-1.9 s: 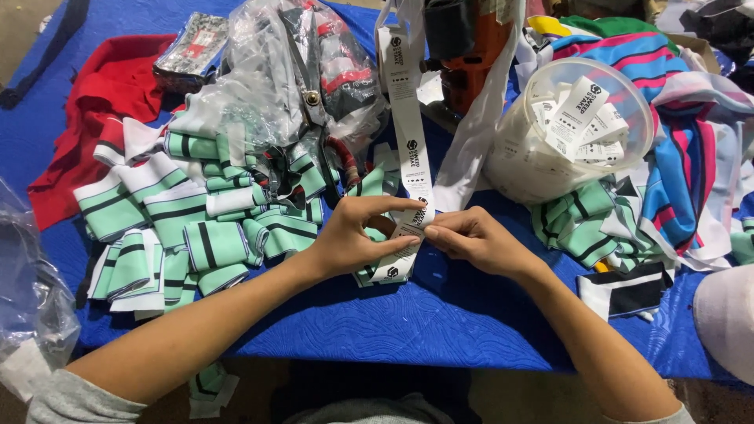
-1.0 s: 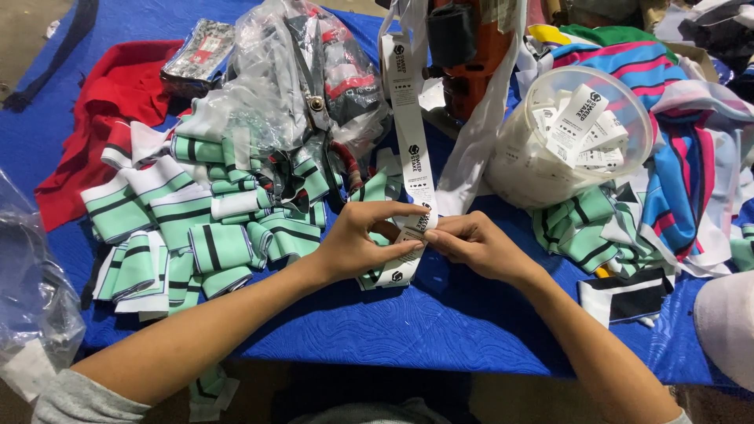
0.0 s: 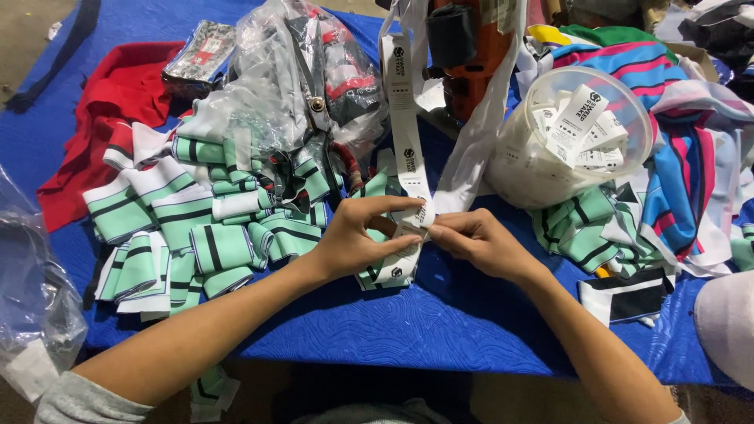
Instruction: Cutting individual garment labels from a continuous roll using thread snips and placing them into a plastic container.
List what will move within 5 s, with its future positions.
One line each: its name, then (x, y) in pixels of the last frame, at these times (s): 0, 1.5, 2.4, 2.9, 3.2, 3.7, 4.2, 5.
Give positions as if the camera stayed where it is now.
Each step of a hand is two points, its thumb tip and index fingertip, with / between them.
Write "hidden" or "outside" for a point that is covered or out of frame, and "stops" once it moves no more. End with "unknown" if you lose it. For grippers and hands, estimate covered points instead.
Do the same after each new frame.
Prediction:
long white printed label strip: (410, 163) (410, 179) (406, 161) (409, 167) (402, 169) (402, 199) (410, 205) (400, 194)
small thread snips: (424, 230) (460, 222) (460, 222) (460, 222) (460, 222) (460, 222) (460, 222) (452, 202)
short white label piece: (401, 259) (576, 122) (584, 114) stops
left hand: (414, 238)/(425, 200) (423, 309)/(437, 288) (419, 282)/(429, 202) (388, 215)/(414, 183) (400, 210)/(410, 184) (392, 200)/(390, 161) (411, 239)/(416, 191) (403, 234)/(409, 201)
right hand: (426, 230)/(442, 261) (560, 148)/(563, 155) (501, 198)/(486, 220) (424, 235)/(423, 245) (408, 270)/(407, 273) (408, 343)/(420, 341) (404, 276)/(422, 290) (459, 210)/(461, 204)

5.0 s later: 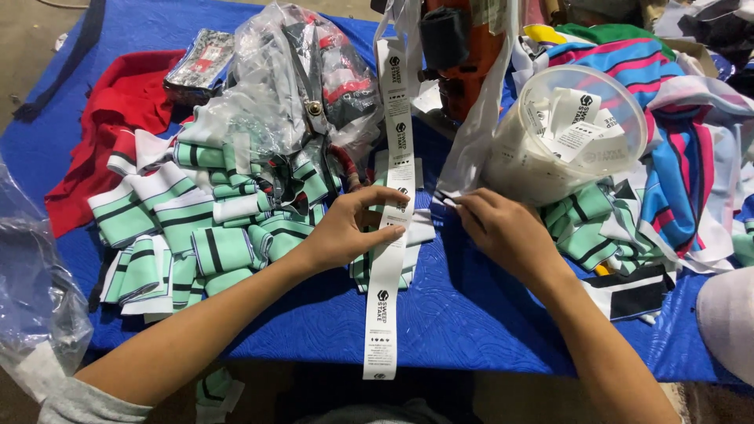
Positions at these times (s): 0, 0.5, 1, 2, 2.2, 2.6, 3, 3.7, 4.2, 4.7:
long white printed label strip: (398, 194) (394, 190) (394, 189) (406, 182) stops
small thread snips: (450, 201) (439, 204) (430, 217) (419, 217) stops
left hand: (402, 234)/(408, 201) (394, 221)/(401, 189) (396, 224)/(403, 186) (402, 230)/(413, 192) stops
right hand: (458, 210)/(460, 204) (458, 213)/(435, 202) (440, 210)/(443, 246) (421, 221)/(437, 248) (420, 221)/(437, 246) (424, 223)/(419, 240) (423, 223)/(419, 240) (421, 222)/(433, 248) (419, 223)/(433, 250) (422, 223)/(414, 239)

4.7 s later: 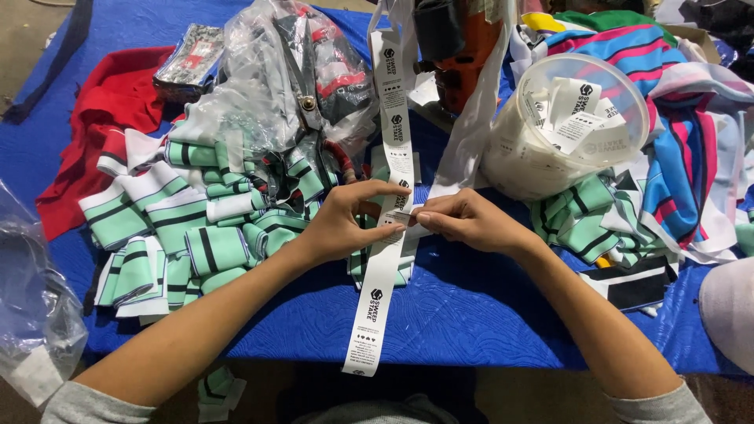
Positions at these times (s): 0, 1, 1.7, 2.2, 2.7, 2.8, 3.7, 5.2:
long white printed label strip: (401, 172) (400, 172) (401, 173) (402, 173) (402, 171) (402, 171) (401, 170) (391, 129)
small thread snips: (412, 214) (413, 211) (413, 213) (411, 214) (409, 212) (409, 213) (407, 215) (420, 191)
left hand: (400, 228)/(411, 188) (398, 220)/(408, 186) (399, 227)/(409, 187) (400, 229)/(410, 189) (401, 229)/(410, 187) (402, 230)/(411, 187) (401, 230)/(410, 189) (392, 208)/(395, 162)
right hand: (418, 218)/(411, 235) (418, 216)/(436, 246) (414, 215)/(444, 248) (408, 217)/(440, 249) (406, 214)/(437, 248) (407, 215)/(438, 249) (408, 215)/(429, 246) (420, 204)/(430, 205)

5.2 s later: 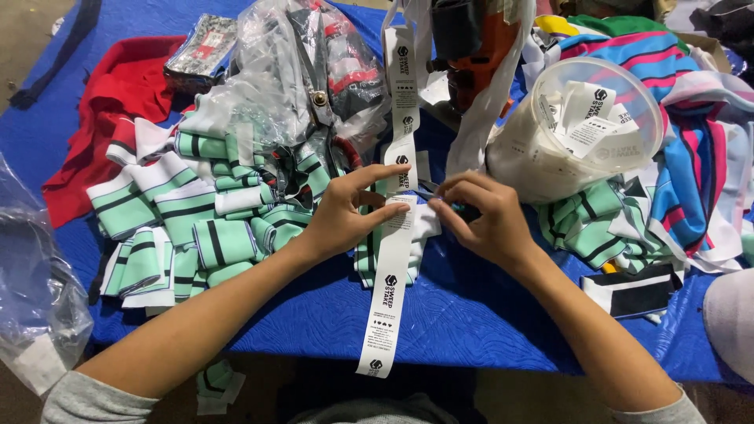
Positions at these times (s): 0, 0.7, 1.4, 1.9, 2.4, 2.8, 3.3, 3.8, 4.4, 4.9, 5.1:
long white printed label strip: (405, 127) (406, 123) (415, 171) (416, 167) (418, 170) (415, 172) (417, 175) (417, 179) (417, 177) (414, 173) (411, 163)
small thread snips: (431, 191) (449, 200) (465, 208) stops
longer white label piece: (388, 286) (428, 239) (580, 120) (565, 136) (530, 139) (538, 121) (563, 127) (556, 111) (562, 118) (568, 125) (568, 125)
left hand: (403, 207)/(408, 160) (395, 189)/(406, 176) (423, 309)/(443, 293) (415, 231)/(414, 217) (419, 270)/(430, 238) (418, 276)/(424, 251) (422, 278)/(423, 257) (422, 285)/(422, 270) (417, 247)/(417, 225) (404, 225)/(401, 212) (420, 227)/(417, 193)
right hand: (431, 204)/(441, 205) (445, 186)/(440, 180) (638, 71)/(635, 66) (530, 148)/(543, 119) (549, 99)/(582, 171) (529, 91)/(581, 129) (537, 106)/(570, 82) (539, 116)/(539, 99) (540, 100)/(565, 96) (435, 240)/(432, 230) (436, 212)/(430, 205)

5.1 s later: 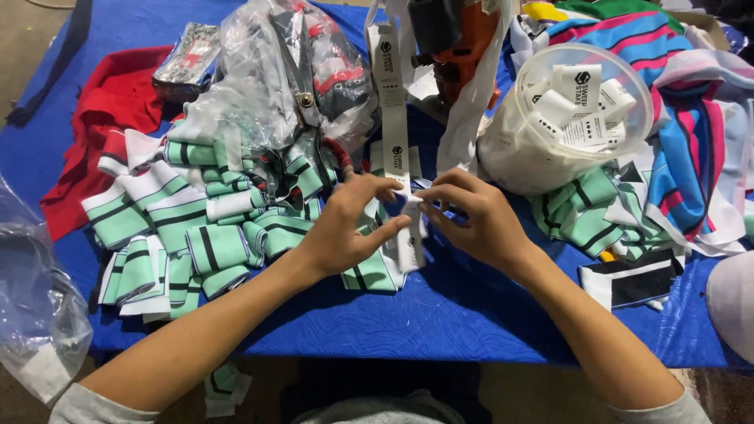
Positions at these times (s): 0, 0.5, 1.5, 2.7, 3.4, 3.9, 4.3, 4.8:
small thread snips: (454, 201) (454, 201) (454, 201) (445, 220) (440, 216) (424, 226) stops
left hand: (408, 223)/(405, 189) (398, 211)/(398, 171) (390, 208)/(397, 186) (394, 211)/(401, 178) (400, 224)/(409, 189) (403, 232)/(414, 197) (407, 233)/(418, 196) (407, 235)/(420, 197)
right hand: (426, 207)/(419, 200) (413, 215)/(419, 168) (464, 177)/(469, 171) (443, 236)/(439, 219) (450, 215)/(440, 249) (439, 233)/(413, 227) (439, 232)/(417, 238) (432, 230)/(433, 260)

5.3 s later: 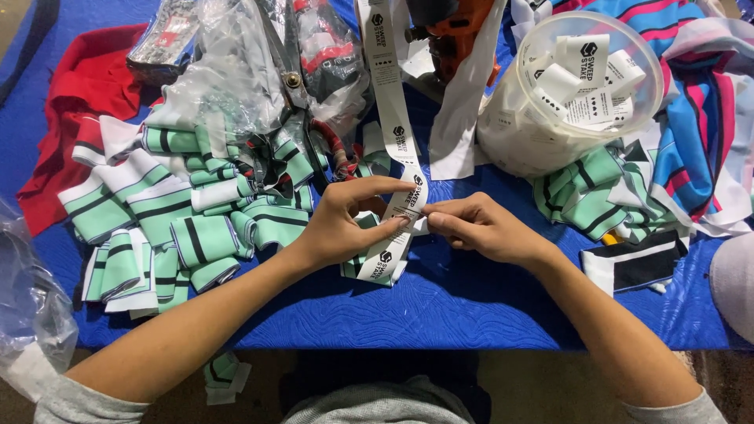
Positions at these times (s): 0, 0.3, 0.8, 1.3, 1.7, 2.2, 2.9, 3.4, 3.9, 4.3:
right hand: (429, 217)/(421, 244) (427, 216)/(431, 248) (427, 217)/(432, 250) (432, 219)/(415, 235) (429, 220)/(432, 249) (427, 217)/(448, 248) stops

